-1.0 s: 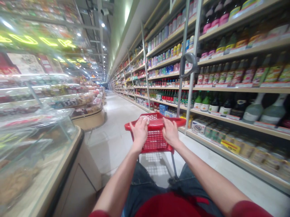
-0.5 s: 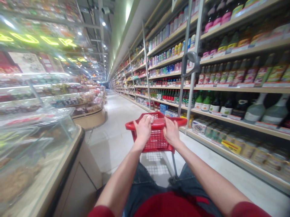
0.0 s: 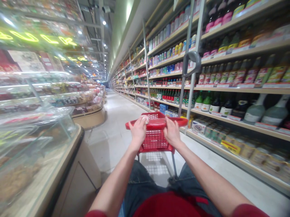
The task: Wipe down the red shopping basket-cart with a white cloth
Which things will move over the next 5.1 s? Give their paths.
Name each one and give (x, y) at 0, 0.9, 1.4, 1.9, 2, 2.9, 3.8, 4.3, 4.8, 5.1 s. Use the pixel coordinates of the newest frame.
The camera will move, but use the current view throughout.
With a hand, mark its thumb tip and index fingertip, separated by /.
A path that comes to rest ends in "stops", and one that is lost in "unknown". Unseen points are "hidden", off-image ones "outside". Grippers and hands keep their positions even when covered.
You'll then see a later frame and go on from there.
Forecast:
red shopping cart: (155, 134) (155, 134) (156, 133) (156, 134) (157, 134) (157, 134) (152, 141) (153, 140) stops
white cloth: (145, 119) (146, 121) (134, 121) (149, 121) (144, 121) (145, 123) (155, 124) (162, 125) (172, 123) (166, 121)
left hand: (145, 124)/(149, 119) (144, 126)/(147, 120) (135, 126)/(138, 120) (148, 127)/(147, 119) (141, 126)/(143, 119) (142, 128)/(145, 120) (153, 132)/(147, 123) (152, 131)/(147, 124) (151, 133)/(148, 125) (150, 133)/(145, 125)
right hand: (166, 128)/(165, 117) (167, 128)/(165, 118) (167, 128)/(165, 118) (169, 128)/(167, 118) (168, 128)/(166, 118) (168, 128)/(166, 119) (156, 126)/(155, 120) (160, 129)/(159, 121) (171, 127)/(170, 119) (165, 127)/(165, 122)

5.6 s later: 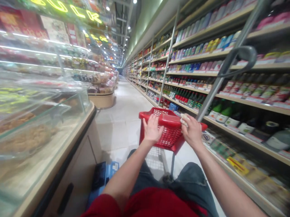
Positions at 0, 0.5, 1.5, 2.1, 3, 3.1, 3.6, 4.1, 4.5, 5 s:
white cloth: (184, 121) (185, 120) (187, 119) (181, 119) (159, 116) (163, 119) (159, 116) (164, 118) (176, 121) (165, 118)
left hand: (162, 126)/(159, 117) (161, 126)/(159, 117) (161, 126)/(159, 116) (162, 126)/(160, 117) (158, 119)/(161, 112) (162, 122)/(164, 115) (158, 122)/(161, 116) (163, 123)/(167, 118) (174, 127)/(180, 121) (163, 122)/(167, 117)
right hand: (183, 125)/(182, 119) (186, 126)/(183, 119) (187, 125)/(186, 117) (181, 123)/(180, 115) (186, 127)/(187, 117) (186, 128)/(186, 118) (185, 129)/(183, 120) stops

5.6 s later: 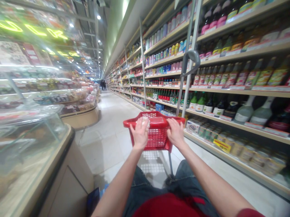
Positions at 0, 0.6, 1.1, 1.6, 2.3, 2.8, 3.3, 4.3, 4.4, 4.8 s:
red shopping cart: (153, 132) (154, 132) (154, 132) (154, 133) (155, 132) (160, 129) (160, 127) (159, 128) (158, 128) (157, 129)
white cloth: (146, 123) (148, 122) (151, 122) (168, 125) (158, 122) (155, 125) (160, 124) (185, 120) (181, 122) (177, 120)
left hand: (146, 127)/(148, 120) (147, 132)/(142, 120) (150, 131)/(145, 120) (150, 130)/(145, 120) (145, 127)/(143, 122) (153, 127)/(151, 121) (159, 130)/(162, 121) (167, 131)/(167, 122) (168, 132)/(168, 122) (169, 131)/(171, 122)
right hand: (170, 129)/(166, 120) (150, 128)/(146, 123) (155, 127)/(150, 121) (170, 125)/(164, 119) (160, 124)/(156, 118) (159, 124)/(154, 118) (164, 127)/(160, 120) (187, 121)/(184, 116) (182, 122)/(179, 116) (182, 124)/(176, 119)

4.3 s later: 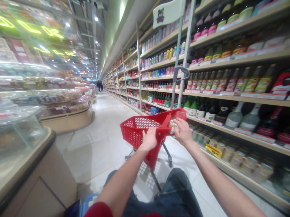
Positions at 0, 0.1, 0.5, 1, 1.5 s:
white cloth: (173, 126) (169, 128) (165, 126) hidden hidden
left hand: (155, 137)/(156, 127) (156, 138)/(157, 127) (157, 137)/(160, 127) (153, 142)/(156, 129) (148, 158)/(151, 147)
right hand: (175, 127)/(172, 121) (170, 128)/(167, 122) (170, 130)/(165, 125) (165, 145)/(158, 140) (163, 157)/(157, 154)

